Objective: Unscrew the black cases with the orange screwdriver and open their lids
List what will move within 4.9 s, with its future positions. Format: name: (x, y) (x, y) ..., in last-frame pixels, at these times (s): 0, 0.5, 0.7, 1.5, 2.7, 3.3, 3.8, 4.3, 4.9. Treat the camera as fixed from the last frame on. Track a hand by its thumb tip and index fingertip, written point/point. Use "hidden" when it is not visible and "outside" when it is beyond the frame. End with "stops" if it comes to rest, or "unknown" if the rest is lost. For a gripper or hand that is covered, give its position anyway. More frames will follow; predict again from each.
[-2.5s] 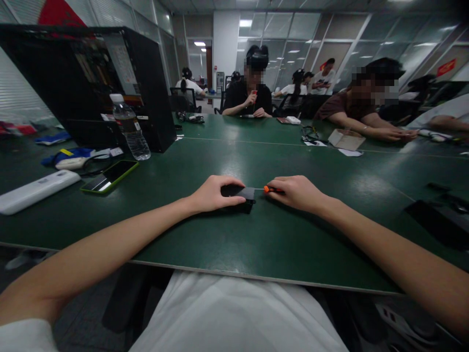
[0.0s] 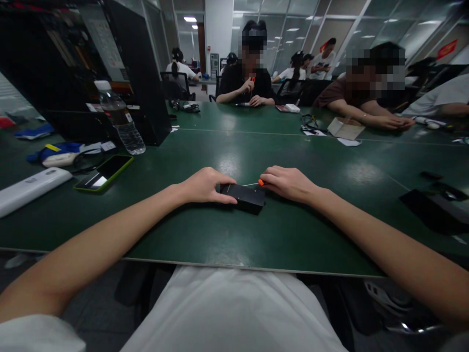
orange and black screwdriver: (262, 182) (261, 181) (259, 180) (254, 182) (270, 167) (268, 173) (270, 172) (273, 173) (274, 175)
flat black case lid: (244, 194) (243, 194) (244, 194) (245, 190) (247, 168) (250, 172) (251, 171) (255, 175) (255, 176)
left hand: (236, 204)/(238, 189) (235, 203)/(237, 190) (236, 205)/(244, 188) (240, 200)/(248, 186) (238, 181)/(243, 183) (240, 185)/(247, 176) (240, 189)/(249, 173) (242, 185)/(253, 176) (244, 191)/(253, 178)
right hand: (263, 185)/(260, 182) (263, 183)/(258, 181) (261, 180)/(255, 179) (258, 187)/(249, 182) (272, 171)/(270, 167) (269, 176)/(266, 173) (271, 174)/(267, 171) stops

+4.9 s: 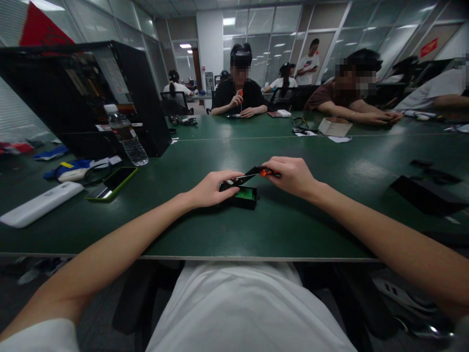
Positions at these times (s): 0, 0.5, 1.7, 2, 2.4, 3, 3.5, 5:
flat black case lid: (248, 175) (247, 173) (249, 183) (248, 186) (247, 183) (248, 185) (247, 185) (249, 189)

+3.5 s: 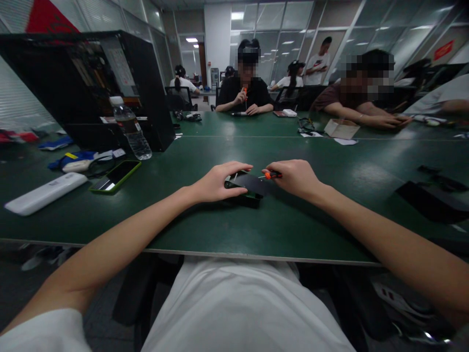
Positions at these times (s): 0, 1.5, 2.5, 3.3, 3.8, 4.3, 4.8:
orange and black screwdriver: (270, 175) (269, 179) (269, 178) (262, 185) (253, 193) stops
black case with green circuit board: (245, 198) (245, 198) (245, 198) (240, 192) (266, 154) (366, 162) (376, 174)
flat black case lid: (251, 184) (252, 187) (266, 196) (245, 160) (231, 162) (247, 177) (252, 183)
left hand: (247, 193)/(255, 170) (237, 185)/(245, 174) (253, 199)/(255, 192) (240, 164)/(243, 166) (233, 159)/(234, 167) (246, 171)/(245, 184) (248, 177)/(249, 185)
right hand: (270, 173)/(266, 173) (271, 180)/(267, 179) (270, 181)/(270, 179) (258, 180)/(251, 181) (281, 157)/(277, 140) (364, 161)/(376, 162) unknown

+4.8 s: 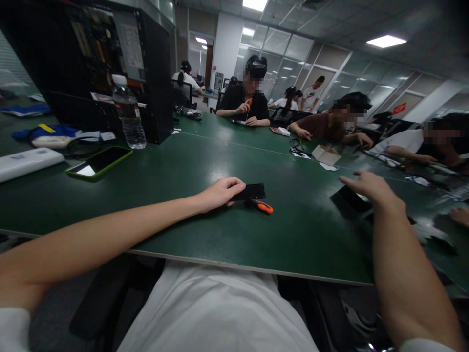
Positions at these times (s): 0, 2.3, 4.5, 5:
orange and black screwdriver: (258, 204) (258, 204) (247, 206) (214, 160)
flat black case lid: (249, 192) (353, 193) (359, 193) (359, 193)
black plastic case: (401, 231) (401, 231) (401, 231) (326, 205)
left hand: (246, 186)/(245, 193) (252, 211)/(256, 204) (237, 204)/(242, 205) (210, 168)/(212, 164)

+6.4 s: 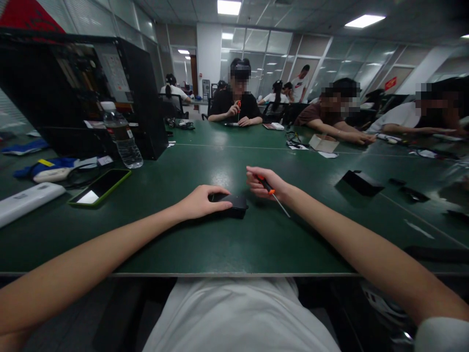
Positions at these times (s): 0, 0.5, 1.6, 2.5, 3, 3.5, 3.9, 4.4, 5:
orange and black screwdriver: (270, 191) (270, 206) (269, 210) (262, 208) (259, 210) (257, 213) (258, 211) (270, 172) (251, 164)
black plastic case: (232, 204) (230, 200) (230, 202) (222, 177) (219, 175) (215, 177) (217, 177) (220, 175) (223, 177)
left hand: (233, 205)/(233, 199) (230, 197)/(223, 185) (239, 213)/(232, 180) (238, 188)/(238, 183) (232, 185)/(236, 181) (237, 187)/(235, 179) (240, 191)/(237, 184) (236, 185)/(234, 188) (238, 190)/(237, 194)
right hand: (248, 171)/(259, 183) (239, 202)/(254, 204) (241, 209)/(243, 210) (232, 191)/(229, 194) (229, 189)/(224, 192) (227, 191)/(221, 190) (229, 191)/(220, 189) (258, 156)/(257, 156) (243, 163)/(248, 163)

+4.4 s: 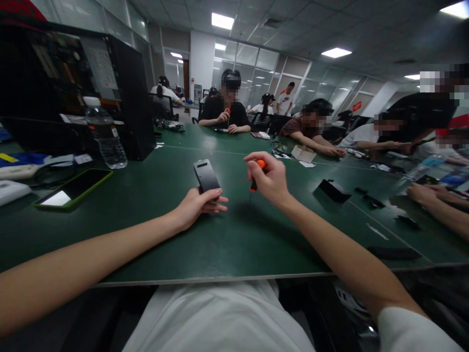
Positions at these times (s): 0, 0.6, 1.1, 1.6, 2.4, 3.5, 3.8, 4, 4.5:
orange and black screwdriver: (255, 180) (237, 173) (231, 185) (233, 190) (239, 180) (237, 178) (239, 175) (240, 172) (238, 162)
right hand: (245, 165)/(244, 164) (230, 171)/(236, 171) (239, 186)/(237, 190) (245, 191)/(230, 191) (243, 178)/(226, 177) (244, 177)/(237, 184) (232, 176)/(235, 173) (234, 176)/(232, 169) (230, 169)/(232, 164)

